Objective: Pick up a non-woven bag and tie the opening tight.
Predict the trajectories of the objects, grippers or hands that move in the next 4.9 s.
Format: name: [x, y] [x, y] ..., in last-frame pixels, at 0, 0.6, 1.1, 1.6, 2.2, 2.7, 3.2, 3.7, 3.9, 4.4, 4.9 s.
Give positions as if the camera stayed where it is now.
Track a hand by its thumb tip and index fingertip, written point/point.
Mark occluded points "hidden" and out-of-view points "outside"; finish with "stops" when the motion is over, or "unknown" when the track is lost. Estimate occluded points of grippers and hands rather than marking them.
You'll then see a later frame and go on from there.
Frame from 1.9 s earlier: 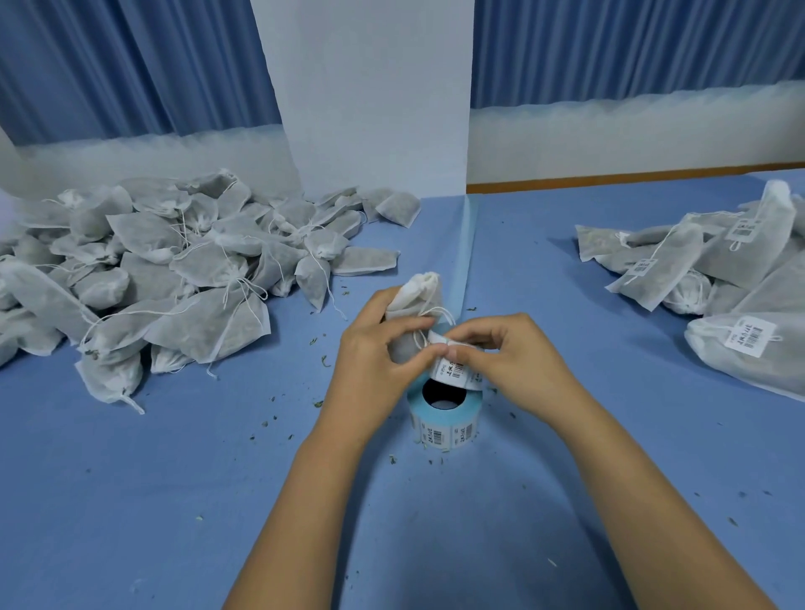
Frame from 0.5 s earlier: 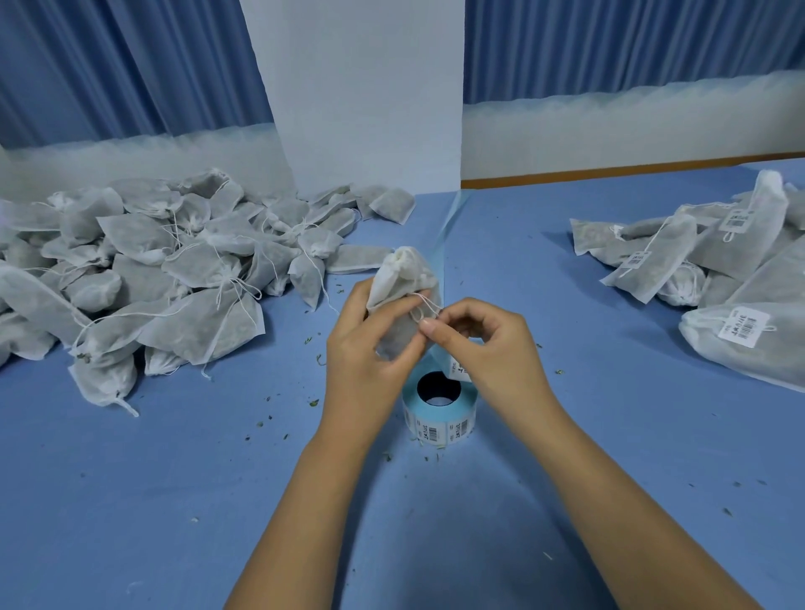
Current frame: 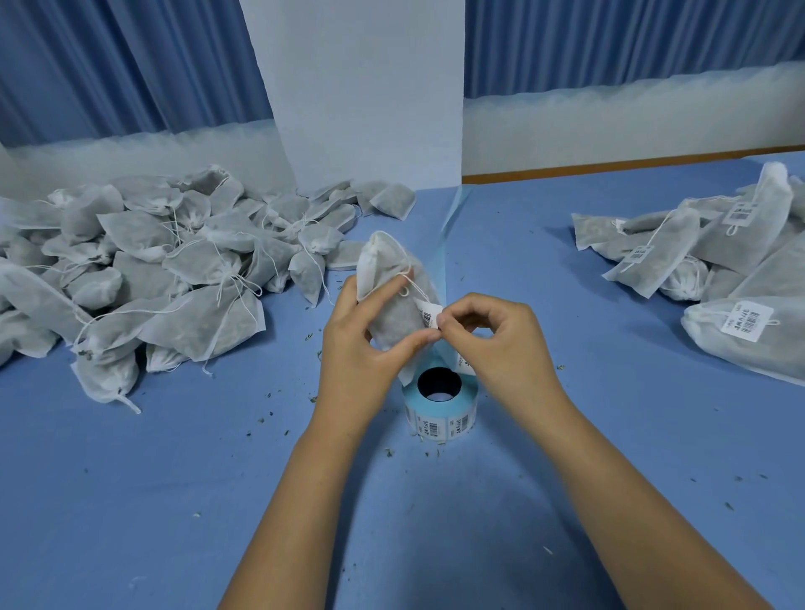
white non-woven drawstring bag: [394, 302] [368, 324] [387, 325] [415, 310] [416, 317] [421, 325] [407, 333] [409, 337] [410, 334] [417, 339] [479, 339]
white barcode sticker: [430, 314] [440, 317] [437, 260] [479, 237] [468, 238] [468, 248] [439, 283] [419, 301] [420, 305] [412, 318] [487, 310]
left hand: [442, 328]/[410, 271] [354, 292]/[362, 278] [393, 304]/[392, 292] [421, 330]/[411, 342] [421, 319]/[412, 326] [432, 325]/[405, 327] [400, 309]/[414, 285] [419, 315]/[414, 259] [425, 327]/[420, 260] [416, 314]/[420, 272] [476, 303]/[448, 270]
right hand: [439, 319]/[436, 331] [456, 306]/[460, 323] [437, 324]/[442, 280] [427, 319]/[472, 250] [434, 308]/[470, 252] [442, 297]/[470, 265] [452, 297]/[454, 309] [433, 311]/[431, 317] [432, 313]/[430, 320] [428, 305]/[454, 304] [493, 307]/[485, 316]

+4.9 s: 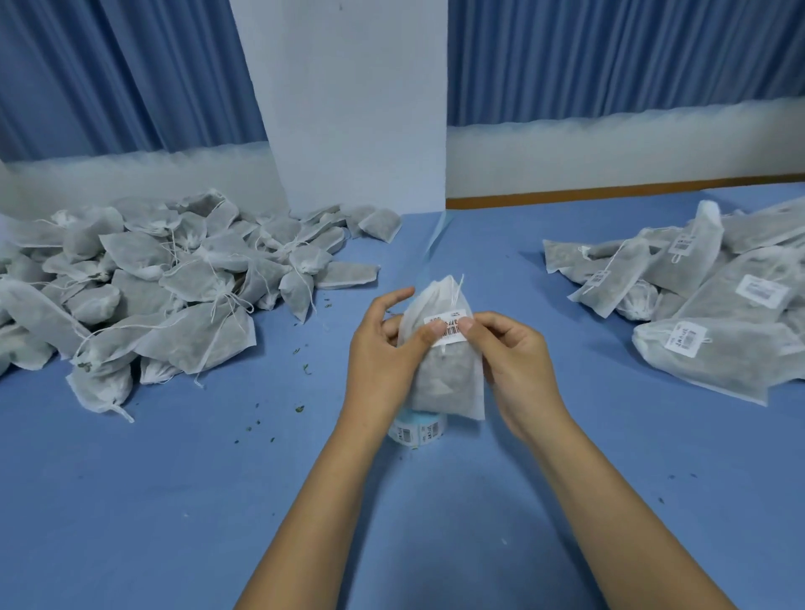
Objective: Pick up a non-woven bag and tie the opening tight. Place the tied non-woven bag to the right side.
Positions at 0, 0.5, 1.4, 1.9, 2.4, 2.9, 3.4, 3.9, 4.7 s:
white non-woven drawstring bag: [443, 352] [662, 380] outside hidden hidden hidden hidden hidden hidden
white non-woven drawstring bag: [189, 336] [189, 336] [189, 336] [189, 336] [199, 331] [316, 298] [337, 328] [348, 347] [366, 382]
white barcode sticker: [449, 327] [677, 337] outside hidden hidden hidden hidden hidden hidden
left hand: [443, 321]/[420, 292] [649, 345]/[644, 368] [717, 324]/[725, 330] [384, 306]/[406, 315] [227, 352]/[221, 338] [258, 291]/[266, 299] [281, 309]/[291, 310] [398, 327]/[406, 323] [379, 323]/[389, 302]
right hand: [458, 325]/[451, 333] [671, 350]/[667, 351] [674, 336]/[674, 331] [387, 322]/[372, 315] [311, 379]/[293, 372] [303, 338]/[344, 276] [414, 318]/[404, 326] [418, 323]/[409, 327] [400, 340]/[397, 343]

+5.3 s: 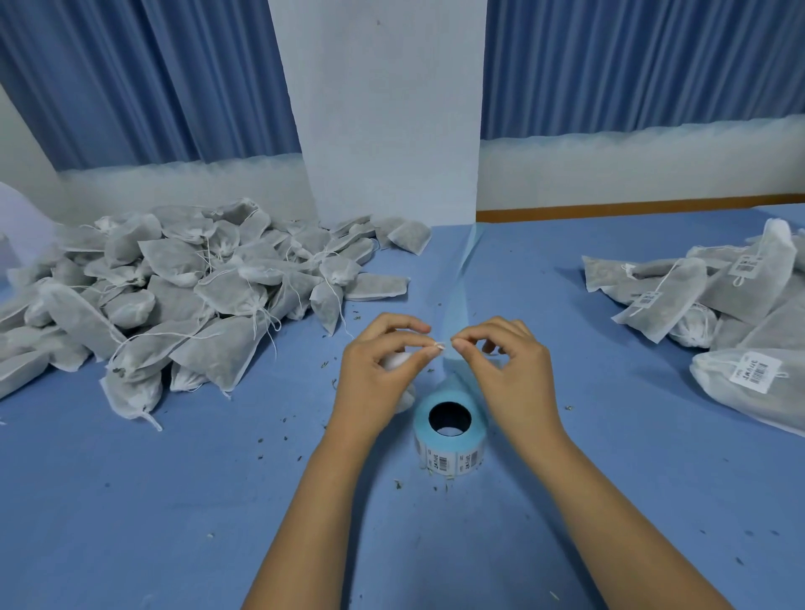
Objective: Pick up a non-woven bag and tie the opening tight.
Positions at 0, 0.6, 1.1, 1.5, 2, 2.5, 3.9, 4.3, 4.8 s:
white non-woven drawstring bag: [399, 381] [406, 394] [402, 396] [382, 385] [383, 358] [410, 340] [411, 321] [407, 326] [336, 304]
white barcode sticker: hidden hidden hidden hidden hidden hidden [440, 357] [438, 378] [386, 318]
left hand: [436, 349]/[441, 346] [429, 345]/[439, 351] [420, 344]/[434, 363] [405, 375]/[415, 360] [351, 310]/[383, 319] [428, 336]/[364, 274] [448, 358]/[448, 339] [435, 350]/[444, 346] [371, 312]/[377, 313]
right hand: [454, 341]/[454, 349] [433, 347]/[441, 348] [459, 345]/[461, 354] [502, 326]/[493, 333] [420, 361]/[418, 368] [436, 356]/[435, 363] [447, 356]/[435, 360] [450, 361]/[436, 368] [478, 347]/[482, 341]

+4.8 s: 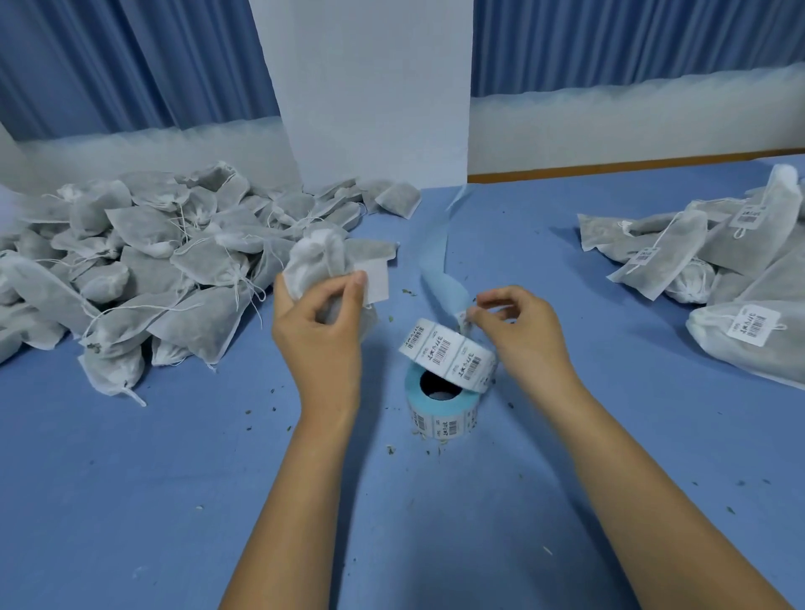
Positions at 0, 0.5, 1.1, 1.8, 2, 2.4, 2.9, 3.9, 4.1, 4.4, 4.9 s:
white non-woven drawstring bag: [321, 270] [407, 288] [377, 291] [419, 292] [369, 284] [378, 329] [423, 275] [462, 280] [473, 289] [499, 278] [695, 318]
white barcode sticker: [371, 280] [406, 282] [449, 283] [436, 313] [393, 293] [378, 309] [409, 300] [472, 281] [475, 294] [500, 280] [684, 310]
left hand: [355, 274]/[361, 275] [441, 314]/[437, 302] [397, 300]/[398, 256] [433, 316]/[445, 276] [376, 295]/[388, 258] [366, 316]/[375, 269] [435, 265]/[450, 244] [473, 272]/[456, 231] [476, 265]/[462, 269] [492, 264]/[477, 288] [661, 314]/[645, 335]
right hand: [470, 309]/[474, 302] [440, 293]/[440, 327] [452, 293]/[450, 293] [431, 317]/[440, 319] [430, 339]/[472, 281] [472, 317]/[480, 325] [493, 302]/[477, 289] [472, 279]/[476, 285] [479, 281]/[483, 286] [509, 268]/[505, 280] [699, 320]/[701, 337]

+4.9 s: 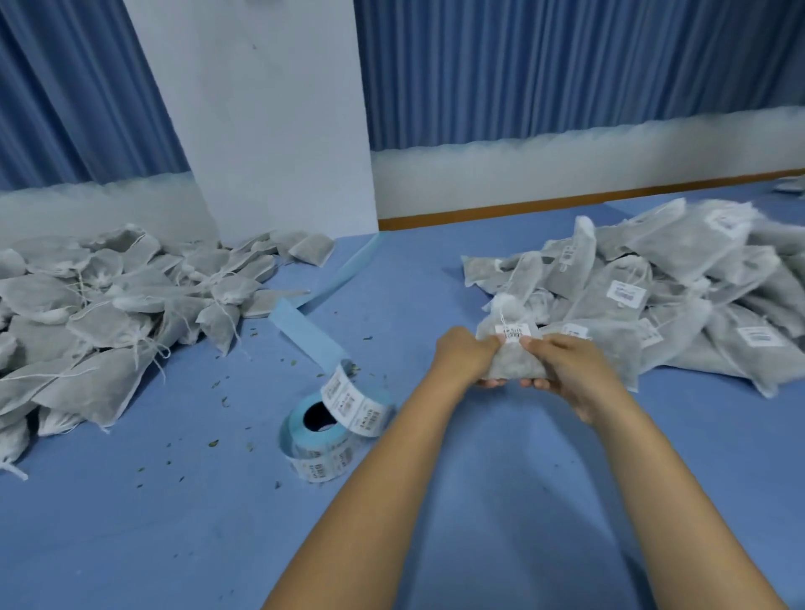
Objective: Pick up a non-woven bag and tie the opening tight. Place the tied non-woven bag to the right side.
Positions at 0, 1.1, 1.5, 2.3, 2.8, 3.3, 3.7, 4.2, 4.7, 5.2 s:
white non-woven drawstring bag: [509, 340] [497, 281] stops
white non-woven drawstring bag: [94, 385] [94, 385] [74, 383] [207, 403] [196, 406] [248, 422] [189, 394] [205, 394] [264, 409] [258, 418]
white barcode sticker: [512, 333] [538, 264] stops
left hand: [496, 338]/[490, 356] [224, 345]/[246, 339] [123, 402]/[96, 374] [179, 388]/[213, 371] [294, 326]/[286, 352] [302, 370]/[301, 382] [285, 351]/[300, 346] [308, 353]/[315, 344] [307, 355]/[307, 356] [279, 334]/[289, 321]
right hand: [520, 340]/[522, 354] [252, 390]/[222, 376] [218, 425]/[198, 425] [241, 360]/[224, 370] [315, 347]/[310, 344] [367, 318]/[365, 320] [317, 358]/[318, 361] [292, 381]/[288, 330] [320, 348]/[317, 347] [304, 363]/[300, 364]

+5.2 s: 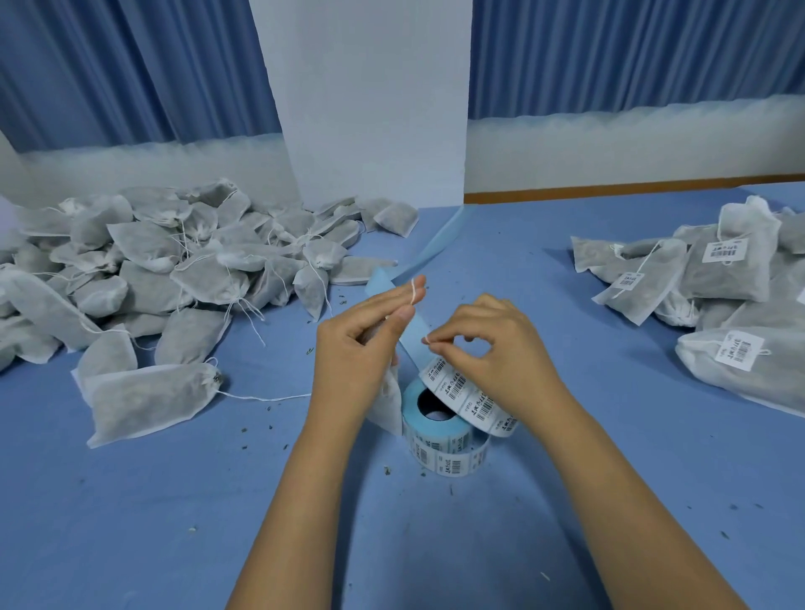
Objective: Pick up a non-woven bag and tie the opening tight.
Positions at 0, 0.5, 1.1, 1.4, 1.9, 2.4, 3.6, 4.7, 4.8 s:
white non-woven drawstring bag: [385, 400] [396, 364] [393, 388] [392, 394] [364, 401] [363, 371] [365, 316] [370, 315] [334, 307]
white barcode sticker: [441, 376] [441, 376] [441, 376] [441, 376] [441, 376] [441, 376] [442, 357] [400, 316] [368, 304]
left hand: [408, 307]/[424, 293] [436, 335]/[445, 337] [424, 317]/[437, 329] [429, 318]/[440, 332] [416, 323]/[420, 324] [368, 315]/[364, 340] [361, 324]/[382, 325] [377, 313]/[382, 312] [345, 304]/[350, 303]
right hand: [428, 342]/[424, 342] [450, 317]/[447, 323] [423, 331]/[436, 331] [430, 324]/[443, 330] [475, 308]/[471, 318] [454, 298]/[455, 309] [447, 356]/[449, 357] [458, 332]/[451, 334] [488, 332]/[485, 327]

